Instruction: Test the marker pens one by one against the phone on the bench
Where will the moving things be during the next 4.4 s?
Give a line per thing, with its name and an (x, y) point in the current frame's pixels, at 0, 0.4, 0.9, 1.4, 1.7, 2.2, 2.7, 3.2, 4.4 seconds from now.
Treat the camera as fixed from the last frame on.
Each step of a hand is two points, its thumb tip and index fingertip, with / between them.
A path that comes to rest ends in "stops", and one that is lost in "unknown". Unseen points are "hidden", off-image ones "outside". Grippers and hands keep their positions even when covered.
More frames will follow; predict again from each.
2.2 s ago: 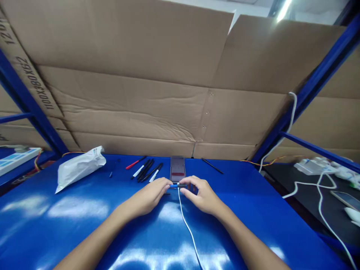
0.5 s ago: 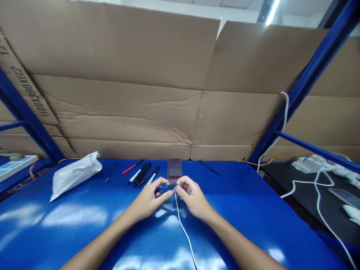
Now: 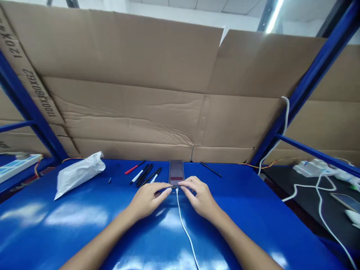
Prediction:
blue pen with black grip: (171, 187) (171, 188) (163, 188) (161, 189) (162, 190) (167, 192) (167, 193) (165, 192) (160, 186)
left hand: (171, 190)/(174, 188) (171, 192)/(174, 191) (160, 192)/(161, 192) (164, 194)/(162, 191) (165, 194)/(163, 192) (168, 197)/(167, 194) (168, 196)/(168, 195) (165, 196)/(166, 191) (166, 187)/(161, 188)
right hand: (183, 187)/(177, 185) (182, 189)/(174, 186) (188, 182)/(181, 181) (190, 195)/(187, 196) (186, 194)/(186, 197) (181, 193)/(180, 196) (180, 193)/(179, 196) (179, 195)/(177, 191) (192, 182)/(190, 186)

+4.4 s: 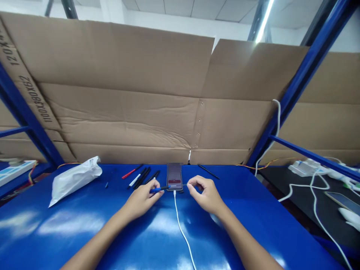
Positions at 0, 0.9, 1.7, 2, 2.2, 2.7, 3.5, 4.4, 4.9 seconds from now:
blue pen with black grip: (158, 190) (163, 193) (169, 194) (169, 193) (168, 193) (167, 193) (168, 193) (170, 195) (171, 196)
left hand: (163, 191)/(159, 192) (166, 197)/(162, 197) (167, 199)/(170, 197) (166, 198)/(170, 196) (166, 198)/(168, 196) (165, 197)/(167, 196) (166, 198)/(167, 198) (167, 199)/(166, 203) (168, 201)/(168, 204)
right hand: (189, 185)/(188, 189) (185, 188)/(184, 193) (182, 192)/(182, 196) (184, 191)/(183, 192) (185, 193)/(183, 193) (186, 191)/(185, 193) (177, 193)/(179, 191) (177, 194)/(178, 195) (177, 195)/(179, 201)

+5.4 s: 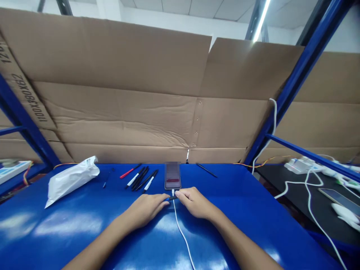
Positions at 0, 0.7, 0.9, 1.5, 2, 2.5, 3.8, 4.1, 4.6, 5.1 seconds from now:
blue pen with black grip: (171, 198) (170, 195) (168, 191) (157, 185) (157, 191) (151, 182) stops
black marker pen: hidden hidden hidden hidden hidden hidden (172, 192) (167, 188) (169, 196) (169, 199)
left hand: (168, 203)/(171, 201) (165, 197)/(172, 186) (164, 189)/(161, 178) (159, 179)/(151, 164) (161, 182)/(155, 168) (152, 175)/(146, 170) (167, 200)/(173, 187) (163, 191)/(168, 188) (168, 199)/(173, 193) (170, 204)/(177, 200)
right hand: (176, 192)/(184, 206) (176, 186)/(186, 205) (178, 184)/(185, 205) (174, 192)/(172, 213) (177, 187)/(173, 208) (177, 185)/(173, 204) (184, 177)/(186, 190) (180, 183)/(185, 194) (180, 185)/(185, 204) (175, 192)/(181, 210)

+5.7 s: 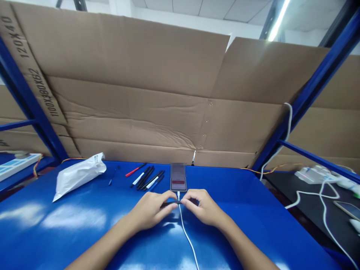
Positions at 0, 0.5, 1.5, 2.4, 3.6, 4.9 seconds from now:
black marker pen: (172, 202) (174, 201) (159, 193) (155, 194) (171, 198) (178, 191)
left hand: (175, 205)/(176, 202) (173, 199)/(171, 211) (164, 189)/(167, 195) (161, 194)/(164, 192) (172, 196)/(169, 198) (169, 193)/(173, 192)
right hand: (182, 200)/(183, 207) (184, 199)/(182, 200) (192, 186)/(192, 191) (196, 183)/(193, 188) (180, 205)/(180, 200) (189, 194)/(185, 195)

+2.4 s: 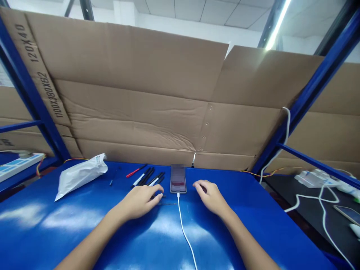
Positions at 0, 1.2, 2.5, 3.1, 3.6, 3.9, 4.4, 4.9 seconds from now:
black marker pen: (155, 195) (171, 199) (178, 192) (177, 199) (182, 197) (191, 182) (184, 192) (182, 193)
left hand: (160, 194)/(163, 193) (172, 197)/(168, 199) (169, 194)/(172, 193) (165, 195)/(160, 204) (159, 182)/(149, 196) (164, 185)/(161, 191) (166, 187)/(168, 185) (166, 190)/(169, 187)
right hand: (195, 184)/(192, 189) (180, 206)/(179, 201) (188, 195)/(185, 196) (184, 202)/(180, 202) (182, 202)/(181, 203) (187, 189)/(187, 192) (188, 195)/(184, 193) (188, 196)/(183, 194)

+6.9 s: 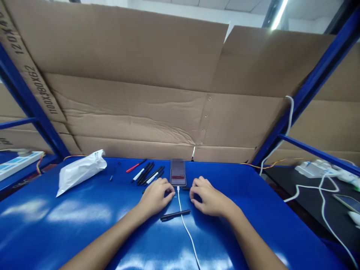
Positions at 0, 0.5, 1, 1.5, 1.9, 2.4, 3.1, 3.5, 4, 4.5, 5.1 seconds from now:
left hand: (173, 193)/(174, 194) (174, 188)/(174, 192) (175, 192)/(177, 193) (177, 192)/(179, 193) (177, 193)/(179, 194) (178, 194)/(180, 197) (165, 196)/(164, 197) (164, 188)/(163, 191) (165, 187)/(164, 191) (165, 189)/(164, 192) (167, 189)/(166, 193)
right hand: (196, 200)/(193, 201) (190, 194)/(188, 196) (186, 197)/(186, 197) (183, 192)/(183, 194) (184, 193)/(183, 195) (181, 194)/(180, 196) (188, 198)/(186, 198) (188, 191)/(187, 189) (187, 189)/(185, 189) (183, 195)/(182, 197) (183, 189)/(183, 193)

